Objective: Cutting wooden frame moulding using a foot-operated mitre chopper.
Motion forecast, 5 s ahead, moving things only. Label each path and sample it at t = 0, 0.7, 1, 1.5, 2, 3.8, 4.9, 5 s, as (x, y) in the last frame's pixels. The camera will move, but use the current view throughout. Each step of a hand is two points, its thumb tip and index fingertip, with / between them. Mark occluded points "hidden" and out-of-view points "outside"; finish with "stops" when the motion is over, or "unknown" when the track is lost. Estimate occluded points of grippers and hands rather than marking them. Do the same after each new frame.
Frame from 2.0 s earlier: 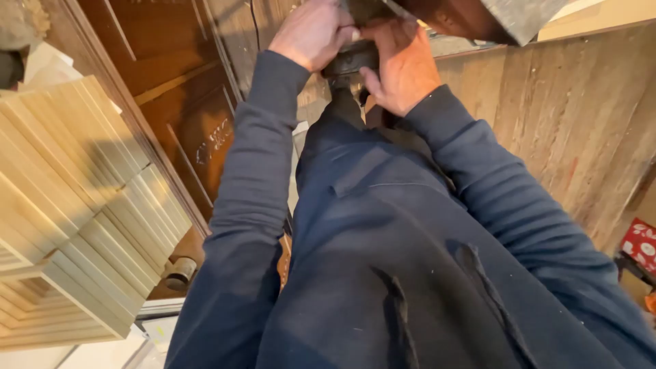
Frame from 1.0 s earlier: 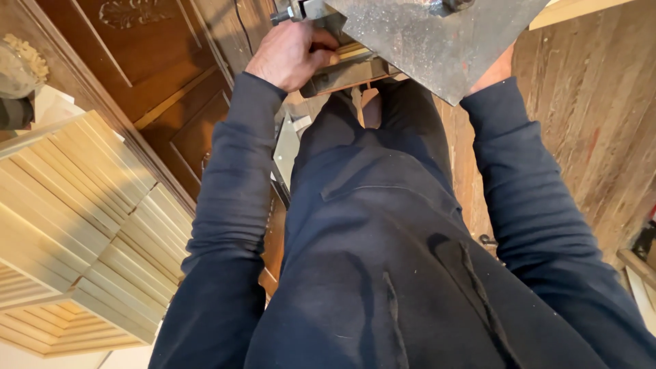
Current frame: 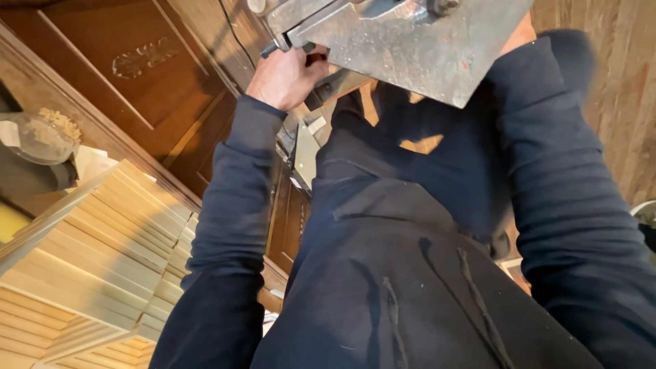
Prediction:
short wooden moulding piece: (338, 64) (346, 60) (349, 58) (350, 58) (353, 56) (351, 43) (358, 62) (355, 60)
right hand: (462, 33)/(466, 19) (456, 16)/(447, 6) (452, 16)/(443, 6) (458, 19)/(440, 11) (457, 18)/(446, 10) (458, 4)/outside unknown

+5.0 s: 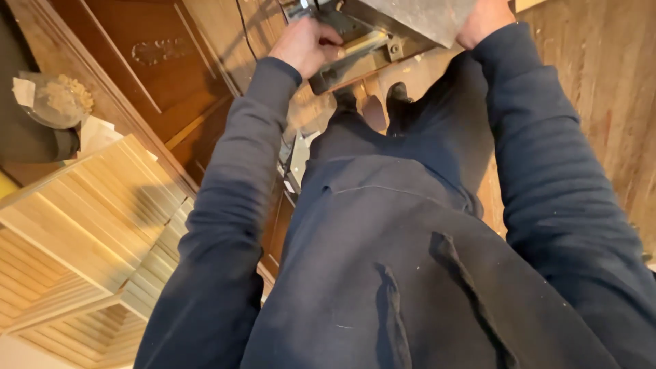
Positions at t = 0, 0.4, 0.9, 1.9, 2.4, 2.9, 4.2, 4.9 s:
short wooden moulding piece: (360, 44) (353, 51) (353, 52) (351, 55) (351, 54) (353, 52) (335, 52) (304, 62)
small wood offcut: hidden outside (455, 82) hidden hidden hidden hidden hidden
left hand: (338, 52)/(336, 39) (335, 59)/(331, 45) (332, 61)/(328, 48) (332, 64)/(330, 48) (331, 63)/(329, 48) (330, 62)/(328, 48) (328, 54)/(328, 44) (265, 96)/(246, 79)
right hand: (448, 13)/(454, 0) (531, 3)/(533, 2) (462, 80)/(477, 78) (377, 51)/(378, 55) (378, 50)/(379, 51) (384, 52)/(390, 64) (343, 88)/(334, 49) (344, 91)/(346, 47)

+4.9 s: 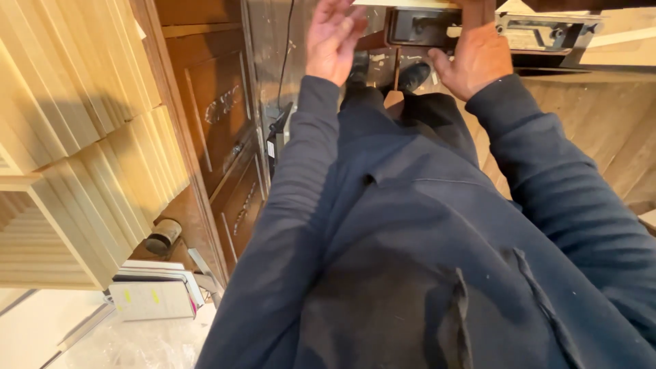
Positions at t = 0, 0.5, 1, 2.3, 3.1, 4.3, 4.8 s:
short wooden moulding piece: (410, 3) (422, 9) (435, 14) (441, 25) (431, 19) (455, 6) (453, 7)
left hand: (348, 24)/outside (350, 16)/(349, 5) (427, 13)/(421, 6) (422, 20)/(427, 12) (432, 9)/(431, 1) (431, 2)/outside (430, 4)/outside
right hand: (433, 52)/(465, 4) (425, 56)/(459, 7) (419, 60)/(448, 8) (574, 28)/(578, 23) (529, 129)/(530, 125) (518, 153)/(518, 149) (518, 153)/(517, 149)

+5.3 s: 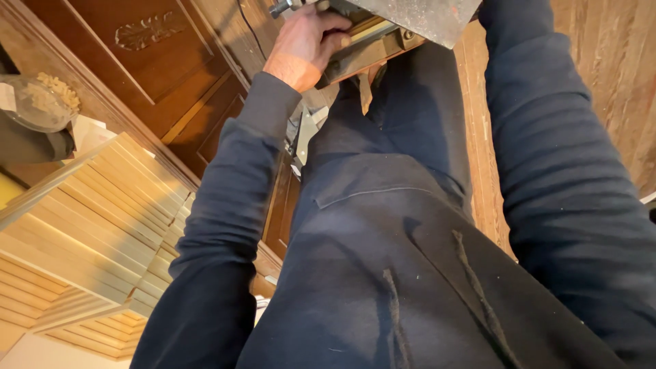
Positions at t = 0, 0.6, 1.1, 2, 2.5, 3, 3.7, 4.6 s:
short wooden moulding piece: (364, 29) (360, 29) (358, 26) (306, 106) (421, 137) (460, 161) (464, 161) (466, 158)
left hand: (344, 38)/(344, 23) (343, 39)/(340, 23) (334, 35)/(335, 23) (291, 100)/(308, 92) (401, 126)/(424, 123) (462, 171)/(469, 147) (465, 174)/(473, 148) (466, 171)/(474, 145)
right hand: (524, 114)/(521, 108) (528, 115)/(523, 108) (533, 113)/(528, 107) outside (440, 109)/(432, 83) (476, 134)/(462, 115) (483, 135)/(469, 114) (486, 132)/(471, 110)

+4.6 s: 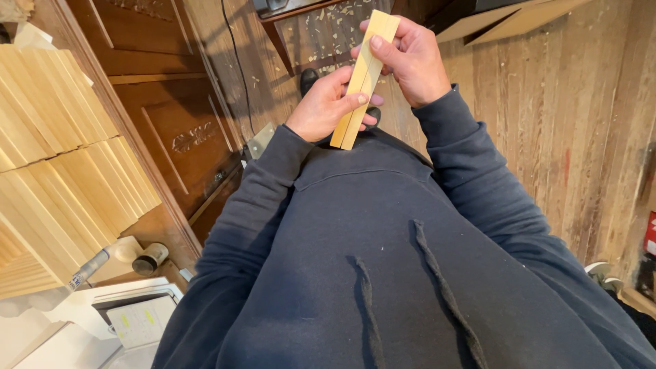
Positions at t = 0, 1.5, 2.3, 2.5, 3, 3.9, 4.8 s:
short wooden moulding piece: (364, 80) (369, 39) (437, 21) (448, 7) outside outside outside
left hand: (363, 94)/(374, 75) (362, 41)/(381, 13) (397, 28)/outside (443, 14)/(446, 10) outside outside outside
right hand: (375, 41)/(365, 25) outside/(457, 9) (420, 62)/(417, 57) (439, 53)/(432, 48) outside outside outside

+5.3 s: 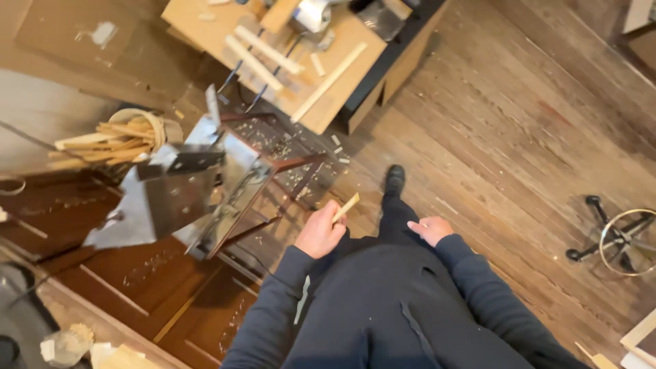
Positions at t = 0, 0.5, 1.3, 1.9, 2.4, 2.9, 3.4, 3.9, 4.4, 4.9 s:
short wooden moulding piece: (344, 208) (551, 100) outside outside outside outside (521, 138) (477, 149) (419, 183) (379, 217)
long wooden moulding length: hidden hidden outside outside outside outside outside outside (654, 94) (506, 63)
left hand: (342, 225)/(340, 221) (555, 110)/(531, 116) outside outside outside outside (530, 130)/(521, 130) (480, 151)/(470, 142) (419, 186)/(406, 169) (384, 227)/(375, 207)
right hand: (410, 227)/(421, 238) (551, 133)/(540, 137) outside outside outside outside outside outside outside outside

